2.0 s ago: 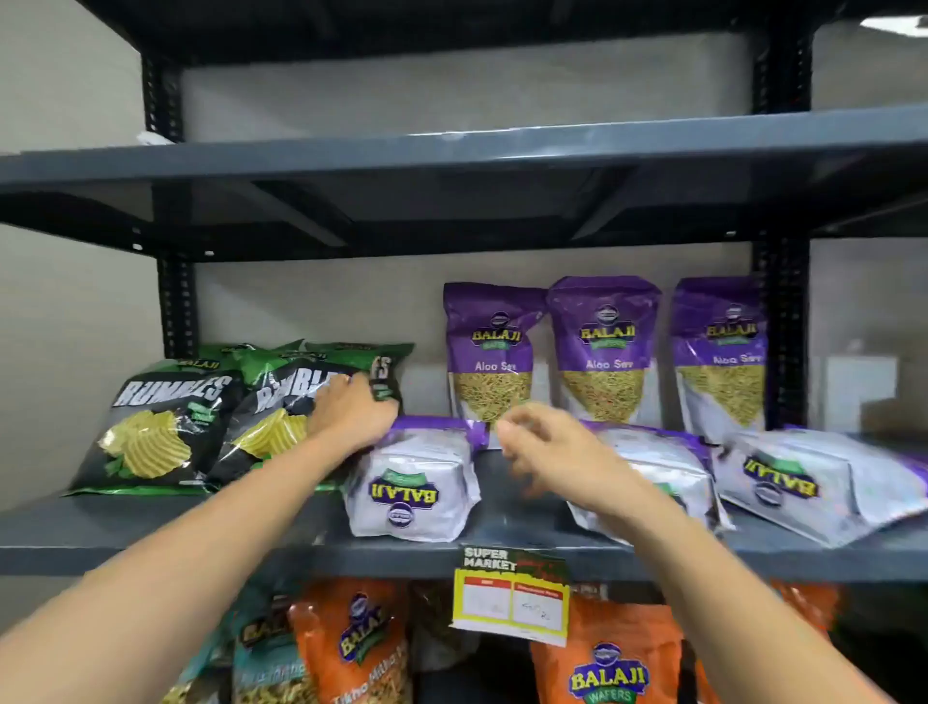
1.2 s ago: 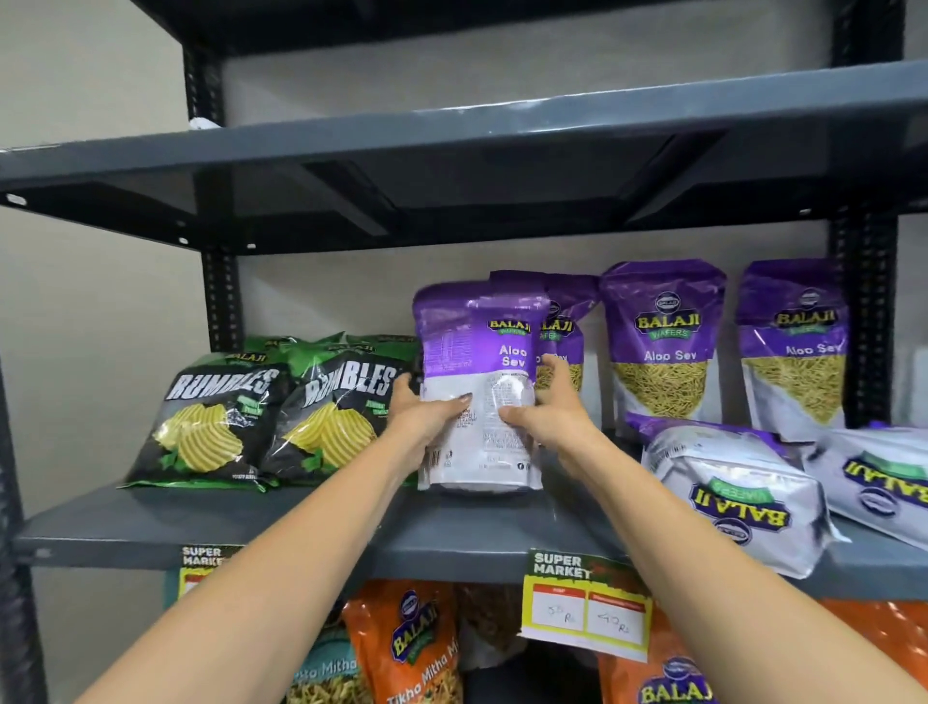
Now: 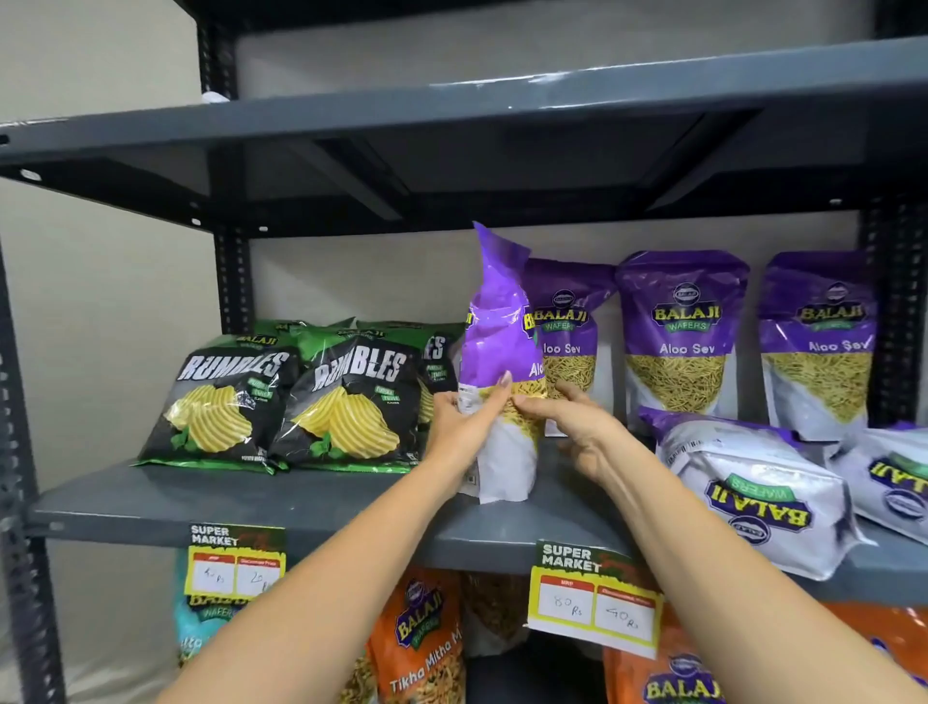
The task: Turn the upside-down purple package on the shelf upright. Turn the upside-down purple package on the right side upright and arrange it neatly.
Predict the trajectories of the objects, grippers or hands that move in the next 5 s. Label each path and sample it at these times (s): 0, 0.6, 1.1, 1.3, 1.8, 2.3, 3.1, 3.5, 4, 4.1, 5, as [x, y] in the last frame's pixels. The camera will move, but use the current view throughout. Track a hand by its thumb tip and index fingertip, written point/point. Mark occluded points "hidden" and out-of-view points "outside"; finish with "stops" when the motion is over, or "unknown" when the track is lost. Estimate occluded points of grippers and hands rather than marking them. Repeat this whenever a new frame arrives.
purple Balaji Aloo Sev pouch: [754, 488] [754, 488] [754, 488] [754, 488] [754, 488] [743, 487] [690, 373] [689, 369] [689, 368] [681, 365] [680, 372]
left hand: [520, 370]/[489, 406] [453, 364]/[460, 396] [444, 375]/[470, 396] [438, 381]/[469, 407] [655, 422]/[643, 408] [727, 433]/[709, 461] [707, 462]/[601, 345] [729, 453]/[663, 379] [766, 428]/[669, 406] [761, 420]/[655, 397] [637, 385]/[637, 387]
right hand: [511, 402]/[545, 383] [498, 408]/[532, 391] [496, 420]/[524, 398] [493, 427]/[523, 404] [729, 332]/[730, 340] [770, 436]/[799, 463] [707, 444]/[768, 358] [802, 374]/[742, 386] [725, 424]/[714, 409] [716, 422]/[712, 405] [697, 423]/[726, 394]

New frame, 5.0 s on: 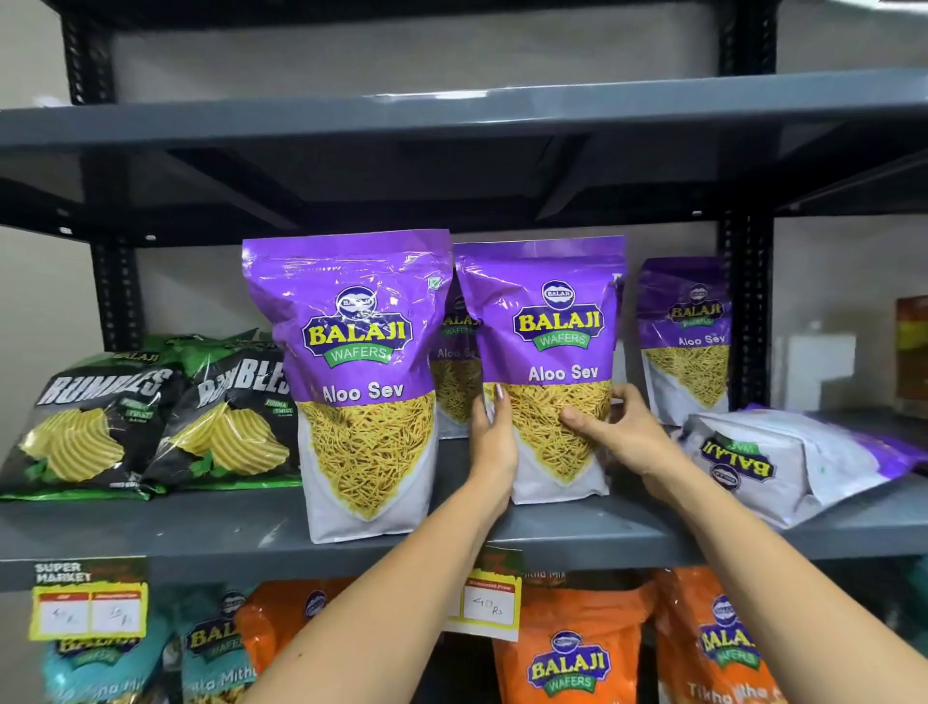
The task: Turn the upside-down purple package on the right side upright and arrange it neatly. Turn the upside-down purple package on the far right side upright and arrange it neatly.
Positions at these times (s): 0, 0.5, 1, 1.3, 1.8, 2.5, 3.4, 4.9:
purple Balaji Aloo Sev pouch: [792, 463] [792, 463] [792, 463] [792, 463] [773, 461] [736, 361] [725, 354] [762, 358]
left hand: [508, 385]/[514, 387] [499, 388]/[501, 389] [488, 390]/[490, 391] [682, 500]/[670, 431] [730, 387]/[709, 416] [755, 426]/[633, 363] [770, 412]/[705, 412] [700, 376]/[698, 402]
right hand: [561, 418]/[592, 390] [556, 428]/[593, 397] [551, 429]/[588, 399] [680, 380]/[692, 377] [827, 420]/[889, 440] [776, 394]/[811, 337] [786, 395]/[771, 395] [792, 407]/[782, 411]

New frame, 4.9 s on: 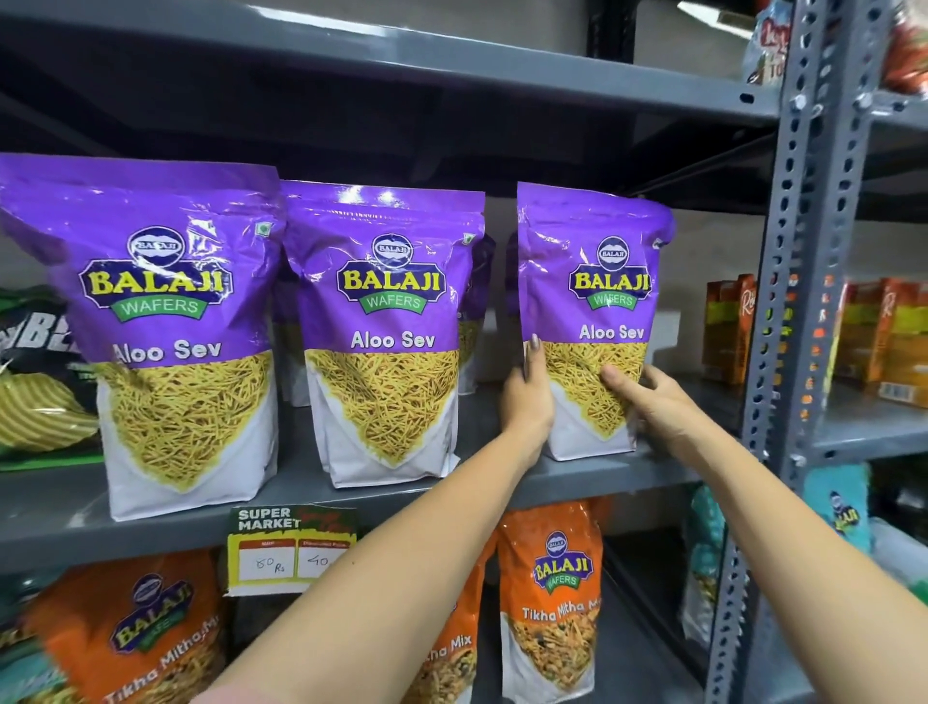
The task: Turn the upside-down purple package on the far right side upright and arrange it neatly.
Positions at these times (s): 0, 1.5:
purple Balaji Aloo Sev pouch: [384, 337] [408, 339]
left hand: [535, 339]/[539, 364] [396, 347]/[327, 329]
right hand: [599, 365]/[601, 371] [414, 403]/[459, 352]

